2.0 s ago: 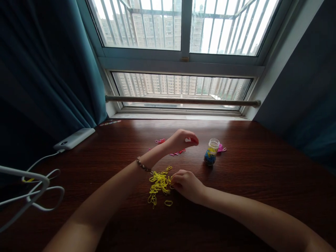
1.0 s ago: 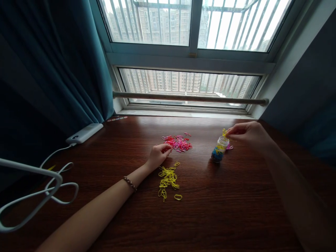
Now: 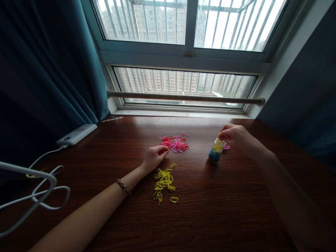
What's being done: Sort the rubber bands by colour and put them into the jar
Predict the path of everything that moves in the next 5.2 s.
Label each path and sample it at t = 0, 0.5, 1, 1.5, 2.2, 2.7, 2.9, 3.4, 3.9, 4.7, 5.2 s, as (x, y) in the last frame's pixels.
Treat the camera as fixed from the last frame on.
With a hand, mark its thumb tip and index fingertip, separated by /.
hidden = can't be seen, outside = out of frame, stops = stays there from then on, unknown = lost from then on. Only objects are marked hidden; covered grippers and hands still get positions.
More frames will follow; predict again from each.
bunch of yellow rubber bands: hidden hidden hidden hidden hidden hidden hidden hidden hidden (164, 178) (171, 169)
left hand: (169, 152)/(169, 152) (168, 152)/(169, 152) (168, 152)/(169, 152) (169, 152)/(169, 152) (169, 152)/(170, 152) (169, 152)/(170, 152) (169, 152)/(170, 152) (169, 152)/(170, 152) (159, 175)/(162, 168) (159, 182)/(160, 180) (155, 191)/(164, 176)
right hand: (223, 137)/(219, 142) (221, 137)/(218, 138) (222, 138)/(218, 138) (220, 138)/(217, 135) (221, 139)/(219, 139) (223, 147)/(218, 141) (225, 144)/(220, 140) (225, 138)/(222, 137) (177, 189)/(179, 182) (167, 181)/(166, 180) (176, 169)/(176, 171)

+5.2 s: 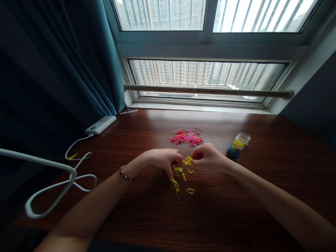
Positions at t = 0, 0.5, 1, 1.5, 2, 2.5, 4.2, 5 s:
bunch of yellow rubber bands: (188, 161) (249, 126) (241, 136) (240, 136) (243, 138) (243, 139) hidden hidden
bunch of yellow rubber bands: (177, 171) (181, 174) (183, 175) (183, 172) (185, 161) (185, 156) (240, 134) (242, 137)
left hand: (173, 181)/(180, 168) (176, 175)/(177, 175) (175, 172)/(177, 177) (177, 171)/(180, 173) (183, 164)/(183, 164) (185, 158)/(186, 157) (242, 134)/(241, 135) (183, 174)/(183, 169)
right hand: (193, 161)/(193, 164) (249, 126)/(249, 127) (245, 135)/(242, 133) (245, 135)/(242, 134) (252, 134)/(244, 134) (257, 131)/(249, 130) (195, 190)/(193, 191) (191, 196)/(189, 195)

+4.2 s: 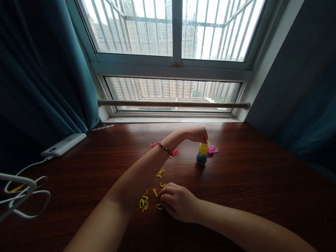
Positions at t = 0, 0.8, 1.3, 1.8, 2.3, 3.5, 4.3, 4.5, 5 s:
few yellow rubber bands: hidden hidden (159, 182) (149, 196) (176, 156) (204, 144) hidden hidden hidden
pinch of yellow rubber bands: hidden (142, 199) (142, 201) (145, 199) (145, 197) (145, 196) (139, 173) (140, 172) (141, 176)
few loose yellow rubber bands: hidden hidden hidden hidden hidden hidden (147, 205) (146, 204) (143, 211)
left hand: (206, 143)/(206, 144) (150, 190)/(152, 185) (143, 209)/(145, 192) (143, 197)/(144, 200) (143, 196)/(145, 198) (142, 196)/(144, 200) (138, 175)/(140, 173) (138, 175)/(140, 174) (140, 178)/(142, 177)
right hand: (163, 206)/(161, 207) (158, 213)/(157, 212) (160, 186)/(159, 173) (153, 199)/(152, 197) (178, 156)/(177, 157) (208, 141)/(205, 143) (152, 186)/(154, 184) (144, 199)/(145, 197) (147, 209)/(147, 208)

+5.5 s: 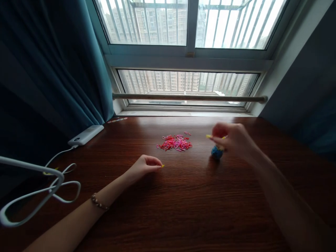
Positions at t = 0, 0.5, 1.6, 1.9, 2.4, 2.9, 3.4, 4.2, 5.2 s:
pinch of yellow rubber bands: (163, 166) (178, 146) (225, 137) (226, 135) (225, 136) hidden hidden hidden hidden
few loose yellow rubber bands: (209, 137) (222, 138) hidden hidden hidden hidden hidden hidden hidden
left hand: (162, 168)/(163, 168) (178, 148)/(178, 146) (226, 137)/(227, 139) (226, 137)/(229, 135) (225, 133)/(225, 132) (226, 154)/(225, 144) (225, 155)/(224, 144) (224, 155)/(222, 145) (159, 140)/(162, 139)
right hand: (210, 139)/(213, 139) (226, 136)/(222, 138) (240, 126)/(239, 127) (240, 126)/(239, 127) (240, 126)/(238, 128) (233, 145)/(222, 140) (232, 155)/(223, 148) (238, 152)/(222, 143) (186, 144)/(182, 141)

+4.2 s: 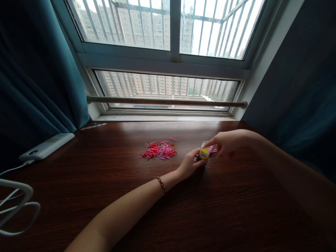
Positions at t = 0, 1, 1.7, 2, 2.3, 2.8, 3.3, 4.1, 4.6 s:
pink rubber band: hidden hidden hidden hidden hidden (163, 162) (158, 164) (158, 179) (158, 179)
pink rubber band: hidden hidden hidden hidden hidden hidden hidden (146, 155) (159, 178)
left hand: (207, 162)/(206, 151) (141, 149)/(144, 148) (143, 154)/(146, 152) (144, 154)/(147, 151) (145, 154)/(148, 153) (142, 153)/(143, 152) (143, 158)/(144, 157) (146, 156)/(145, 157) (158, 178)/(161, 176)
right hand: (220, 159)/(206, 150) (170, 151)/(166, 148) (175, 152)/(173, 149) (171, 154)/(165, 152) (170, 154)/(167, 152) (163, 161)/(160, 163) (162, 158)/(159, 167) (163, 158)/(160, 159) (164, 157)/(158, 156)

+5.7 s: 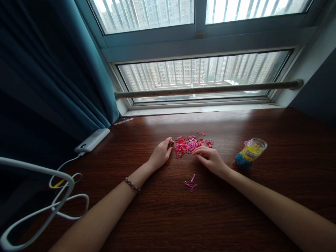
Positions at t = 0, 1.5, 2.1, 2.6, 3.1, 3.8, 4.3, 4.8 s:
pink rubber band: (193, 153) (192, 182) (194, 181) stops
pink rubber band: (173, 143) (168, 146) (195, 183) (193, 187) stops
left hand: (171, 148)/(174, 139) (169, 143)/(168, 143) (193, 188)/(197, 184) (177, 151)/(178, 152) (179, 154)/(178, 154) (176, 153)/(176, 152) (175, 148)/(175, 150) (177, 149)/(176, 152)
right hand: (196, 156)/(191, 156) (194, 178)/(192, 175) (202, 152)/(200, 151) (199, 152)/(197, 149) (193, 162)/(190, 163) (193, 162)/(191, 162) (189, 166)/(185, 153) (190, 164)/(186, 154)

